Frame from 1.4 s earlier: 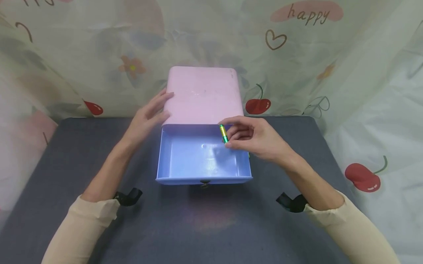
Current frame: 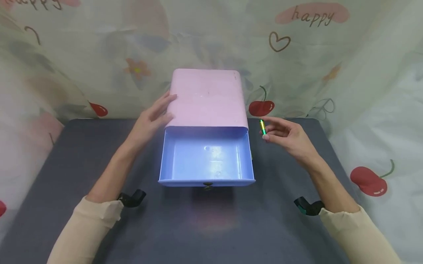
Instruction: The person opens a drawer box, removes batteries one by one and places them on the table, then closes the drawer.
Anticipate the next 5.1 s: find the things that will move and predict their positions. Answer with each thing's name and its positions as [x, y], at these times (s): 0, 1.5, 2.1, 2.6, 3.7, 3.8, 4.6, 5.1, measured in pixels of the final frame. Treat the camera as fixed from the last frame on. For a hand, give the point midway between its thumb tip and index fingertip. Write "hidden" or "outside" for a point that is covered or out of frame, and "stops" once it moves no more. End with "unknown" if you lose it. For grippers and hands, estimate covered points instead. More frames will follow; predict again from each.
green and yellow battery: [263, 128] [265, 144] [262, 150] [259, 153] [258, 155] stops
right hand: [261, 129] [263, 144] [260, 149] [258, 152] [257, 153] [258, 153] [261, 159] [258, 167]

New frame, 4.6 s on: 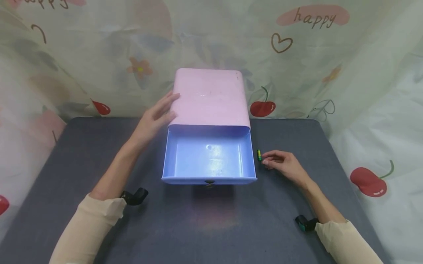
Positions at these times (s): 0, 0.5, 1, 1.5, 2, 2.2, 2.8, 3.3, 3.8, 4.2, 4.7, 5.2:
right hand: [261, 159] [259, 167] [257, 174] [254, 182] [248, 191] [246, 193] [236, 193] [228, 193] [223, 191] [219, 193] [211, 194] [203, 189]

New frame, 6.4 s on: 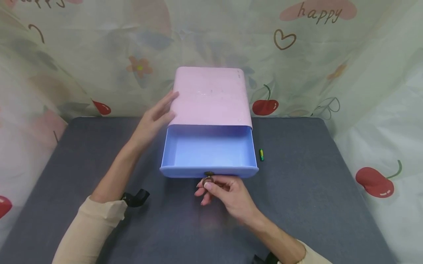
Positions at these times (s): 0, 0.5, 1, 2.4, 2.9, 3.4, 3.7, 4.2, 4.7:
blue plastic drawer: [210, 150] [210, 146] [210, 142] [209, 134] stops
right hand: [202, 184] [204, 175] [205, 165] [205, 147] [205, 143] [204, 142] [207, 143] [210, 147] [215, 150]

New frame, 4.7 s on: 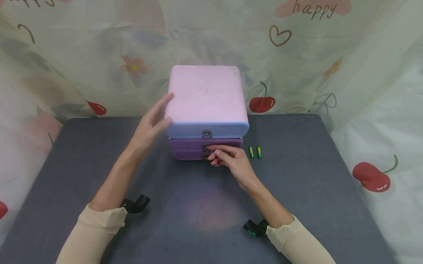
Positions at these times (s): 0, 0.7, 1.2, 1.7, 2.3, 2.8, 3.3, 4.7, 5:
purple plastic drawer: [206, 145] [206, 145] [206, 145] [206, 145] [207, 145] [206, 146] [207, 148] [208, 155] [208, 157]
right hand: [212, 149] [216, 150] [213, 151] [206, 151] [202, 151] [201, 153] [203, 159] [203, 176] [204, 179]

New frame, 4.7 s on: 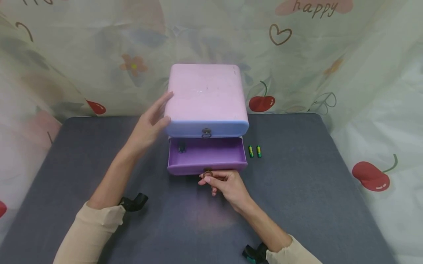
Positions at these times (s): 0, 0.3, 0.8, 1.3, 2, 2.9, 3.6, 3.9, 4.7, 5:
right hand: [203, 175] [203, 178] [203, 184] [203, 188] [203, 190] [205, 195] [205, 201] [205, 201] [207, 187] [203, 174]

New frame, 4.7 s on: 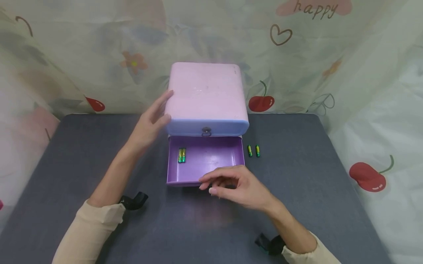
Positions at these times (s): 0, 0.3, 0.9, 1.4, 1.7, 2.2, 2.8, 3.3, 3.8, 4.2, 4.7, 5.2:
green and yellow battery: [184, 155] [184, 155] [184, 155] [184, 155] [184, 155] [184, 155] [184, 155] [184, 154] [185, 157] [186, 160] [190, 165] [197, 163]
right hand: [206, 185] [203, 172] [198, 162] [195, 159] [193, 158] [188, 155] [185, 155] [185, 155] [187, 159] [187, 161] [191, 166] [198, 165]

